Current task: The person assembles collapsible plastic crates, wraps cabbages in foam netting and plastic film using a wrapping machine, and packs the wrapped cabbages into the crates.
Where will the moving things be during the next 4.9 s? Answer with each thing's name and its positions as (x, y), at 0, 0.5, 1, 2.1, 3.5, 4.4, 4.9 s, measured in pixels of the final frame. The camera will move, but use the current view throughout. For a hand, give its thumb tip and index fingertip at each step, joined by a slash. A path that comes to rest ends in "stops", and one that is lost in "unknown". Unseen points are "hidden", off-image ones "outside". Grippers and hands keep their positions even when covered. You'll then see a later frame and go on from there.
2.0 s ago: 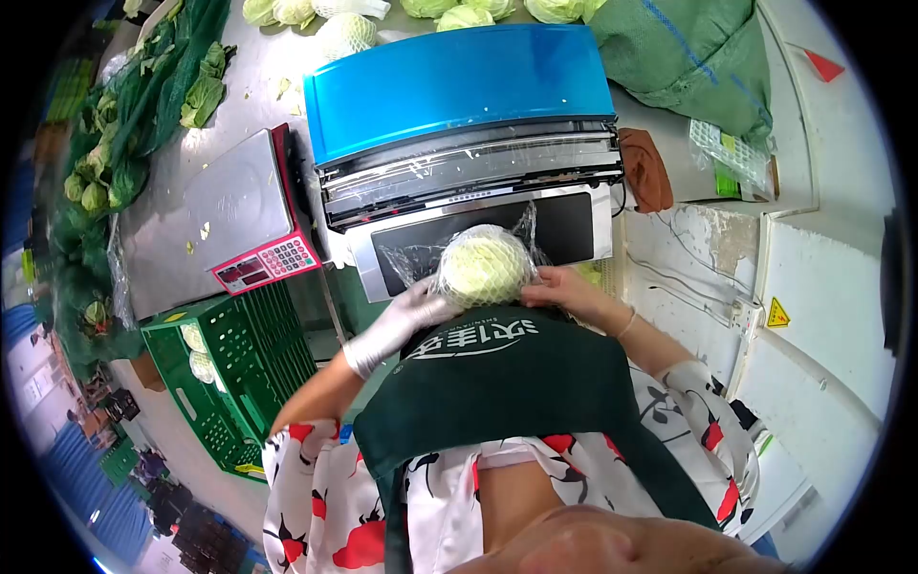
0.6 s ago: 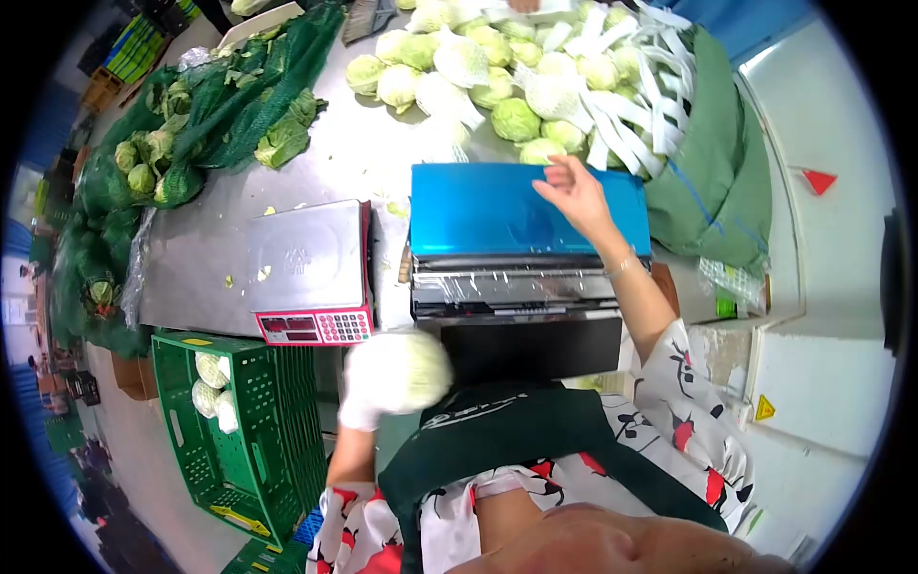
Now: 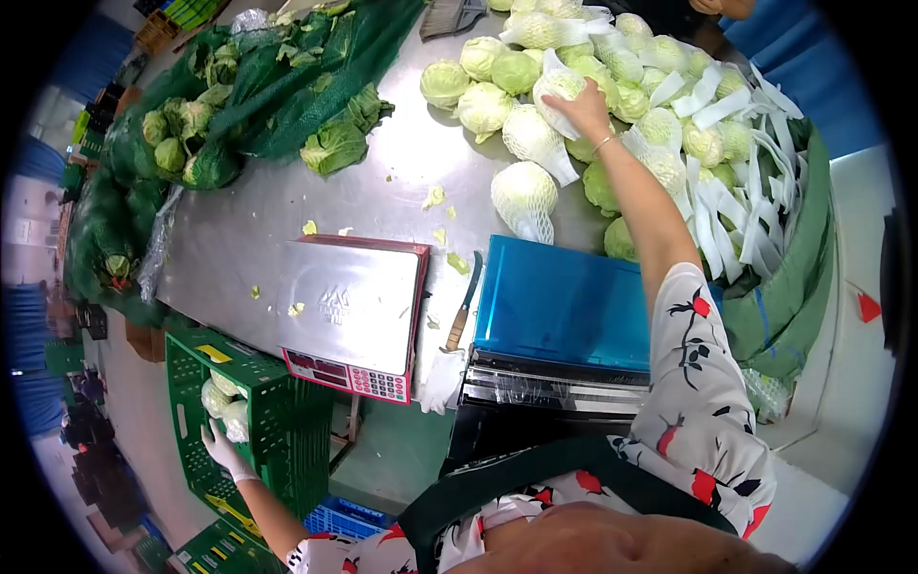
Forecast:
round cabbage in white foam net: (561, 98) (519, 217) (649, 377) (615, 326) (548, 467) (505, 490) (207, 429)
left hand: (209, 417)/(202, 419) (381, 345)/(374, 314) (601, 385)/(604, 337) (581, 371)/(588, 271) (499, 470)/(505, 458) (494, 487)/(533, 480) (186, 441)/(187, 428)
right hand: (545, 100)/(590, 81) (557, 192)/(538, 175) (629, 382)/(685, 355) (623, 369)/(645, 281) (617, 471)/(607, 480) (575, 414)/(579, 399) (674, 150)/(657, 155)

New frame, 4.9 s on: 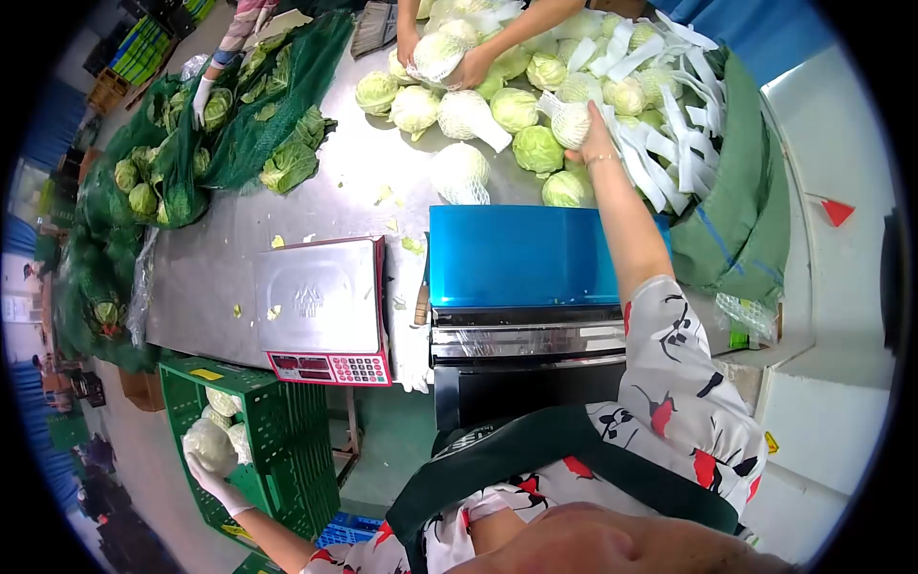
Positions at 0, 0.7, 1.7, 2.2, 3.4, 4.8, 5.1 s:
round cabbage in white foam net: (209, 448) (221, 431) stops
small cabbage in white foam net: (571, 123) (562, 135) (296, 286) stops
large cabbage in white foam net: (460, 172) (460, 172) (458, 173) (485, 160) (586, 252) (551, 420) (536, 410)
left hand: (188, 453)/(189, 444) (255, 376)/(251, 361) (301, 342)/(270, 340) (443, 305)/(406, 269) (493, 352)/(489, 317) (534, 398)/(539, 419) (496, 435)/(502, 413)
right hand: (584, 101)/(574, 111) (580, 134)/(568, 134) (443, 162)/(448, 165) (497, 138)/(481, 146) (634, 342)/(627, 333) (578, 402)/(558, 420) (604, 420)/(600, 416)

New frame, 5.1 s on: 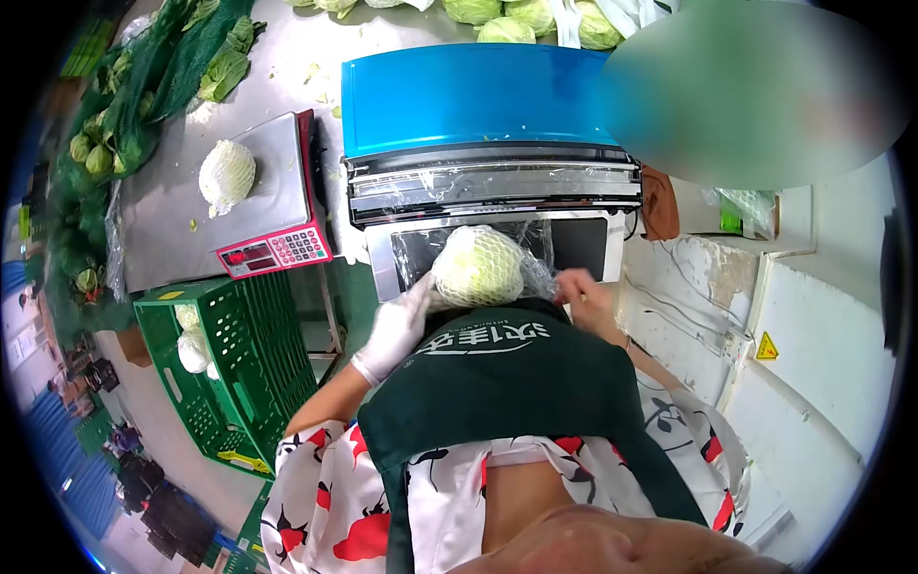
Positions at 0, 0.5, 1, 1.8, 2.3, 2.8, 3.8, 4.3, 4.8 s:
large cabbage in white foam net: (478, 267) (498, 312) (522, 309) (221, 399) hidden hidden (224, 419) stops
two cabbages in one foam net: hidden hidden hidden outside outside outside (517, 103) (517, 103) (514, 74)
left hand: (428, 296)/(434, 271) (463, 322)/(461, 320) (445, 280)/(423, 211) (186, 396)/(184, 410) outside outside (401, 187)/(364, 150) (429, 156)/(402, 68) (460, 92)/(443, 48)
right hand: (562, 281)/(559, 278) (511, 308)/(515, 299) (459, 281)/(453, 260) (500, 130)/(502, 116) outside outside (583, 169)/(597, 158) (688, 170)/(676, 144) (558, 102)/(572, 53)

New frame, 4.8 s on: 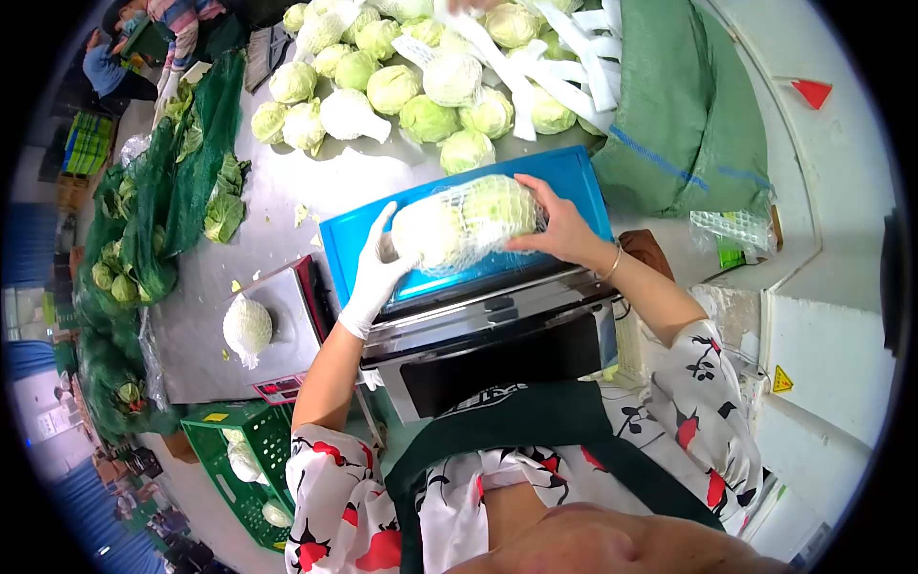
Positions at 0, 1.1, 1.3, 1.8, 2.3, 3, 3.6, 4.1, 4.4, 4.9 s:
round cabbage in white foam net: (244, 462) (244, 462) (244, 462) (244, 462) (244, 462) (244, 462) (257, 430) (287, 456) stops
two cabbages in one foam net: (466, 224) (499, 369) (497, 369) (523, 404) (503, 410) (288, 507) (299, 466) (322, 463) stops
left hand: (421, 258)/(399, 209) (435, 409)/(430, 385) (403, 403)/(406, 384) (477, 426)/(480, 418) (387, 472)/(430, 468) (275, 562)/(258, 541) (284, 512)/(281, 513) (292, 507)/(293, 505) (295, 508)/(295, 508) (274, 547)/(269, 551)
right hand: (511, 244)/(518, 180) (561, 381)/(560, 366) (577, 362)/(575, 371) (532, 400)/(534, 397) (489, 384)/(470, 390) (259, 506)/(249, 485) (253, 482)/(225, 460) (237, 487)/(213, 466) (254, 454)/(230, 449) (250, 478)/(236, 477)

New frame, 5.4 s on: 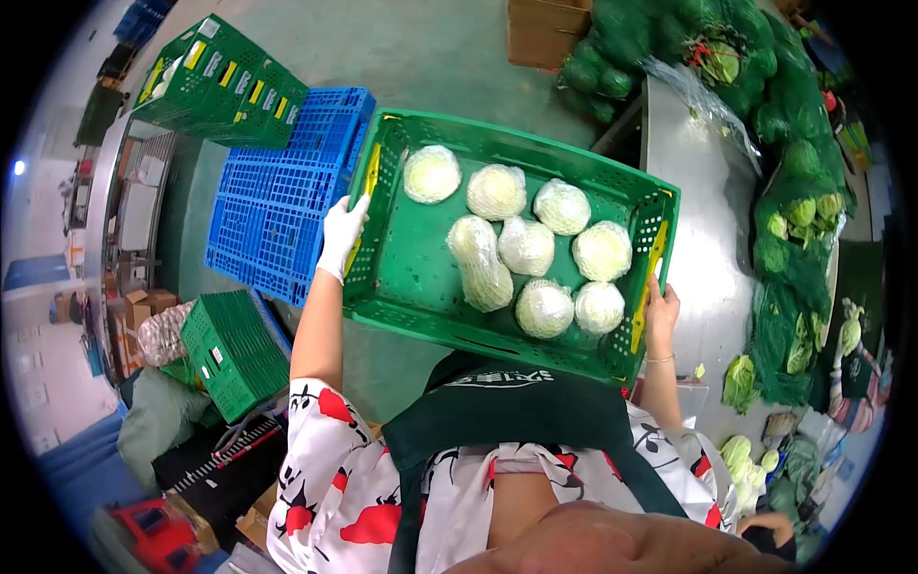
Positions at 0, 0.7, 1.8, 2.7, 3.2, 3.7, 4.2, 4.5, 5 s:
green collapsible crate with yellow latches: (508, 244) (432, 264) (361, 264) (381, 139) (423, 114) (427, 119) (440, 124) (455, 116) (455, 116)
left hand: (368, 196)/(367, 203) (280, 261)/(288, 261) (228, 293)/(232, 285) (276, 61)/(275, 73) (354, 14)/(354, 21) (345, 32)/(349, 27) (348, 27)/(345, 21) (404, 43)/(409, 19) (559, 334)/(580, 341)
right hand: (651, 277)/(649, 289) (612, 265)/(613, 287) (500, 204)/(512, 217) (541, 158)/(536, 177) (539, 147)/(531, 158) (544, 152)/(540, 168) (524, 146)/(552, 169) (345, 289)/(445, 220) (524, 510)/(543, 510)

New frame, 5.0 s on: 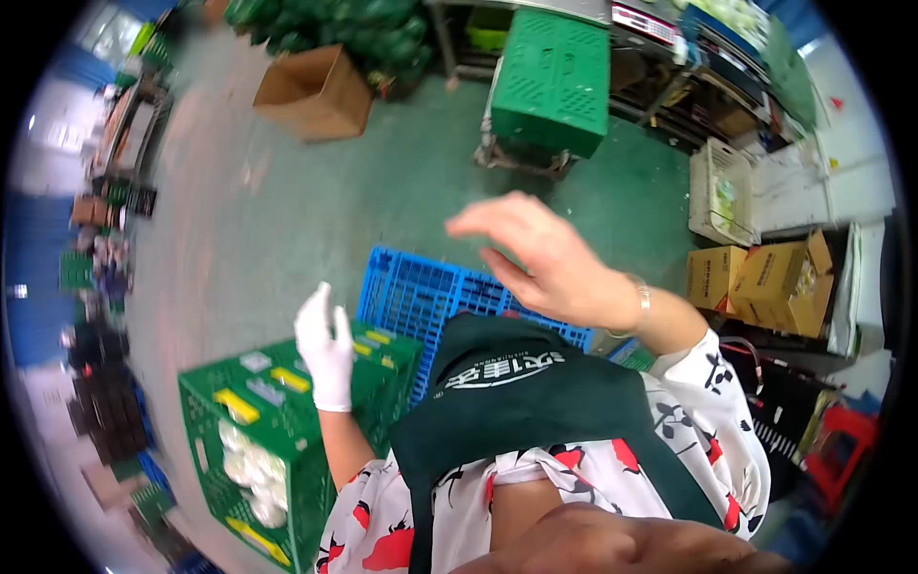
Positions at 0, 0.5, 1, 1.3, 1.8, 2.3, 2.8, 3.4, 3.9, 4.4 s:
green collapsible crate with yellow latches: (552, 79) (552, 79) (552, 79) (558, 67) (556, 64) (551, 55) (552, 39) (552, 54) (570, 31) (598, 11)
left hand: (338, 308)/(328, 286) (592, 164)/(592, 155) (578, 81)/(566, 71) (556, 68)/(542, 62) (555, 63)/(546, 62) (559, 58)/(547, 60) (519, 17)/(508, 15) (595, 86)/(588, 84) (597, 77)/(594, 82) (622, 29)/(612, 14)
right hand: (507, 252)/(478, 237) (630, 283)/(632, 283) (683, 123)/(680, 118) (657, 65)/(653, 64) (602, 9)/(597, 5) outside (564, 56)/(556, 54) (585, 61)/(580, 61) (589, 23)/(591, 20) (647, 34)/(644, 33)

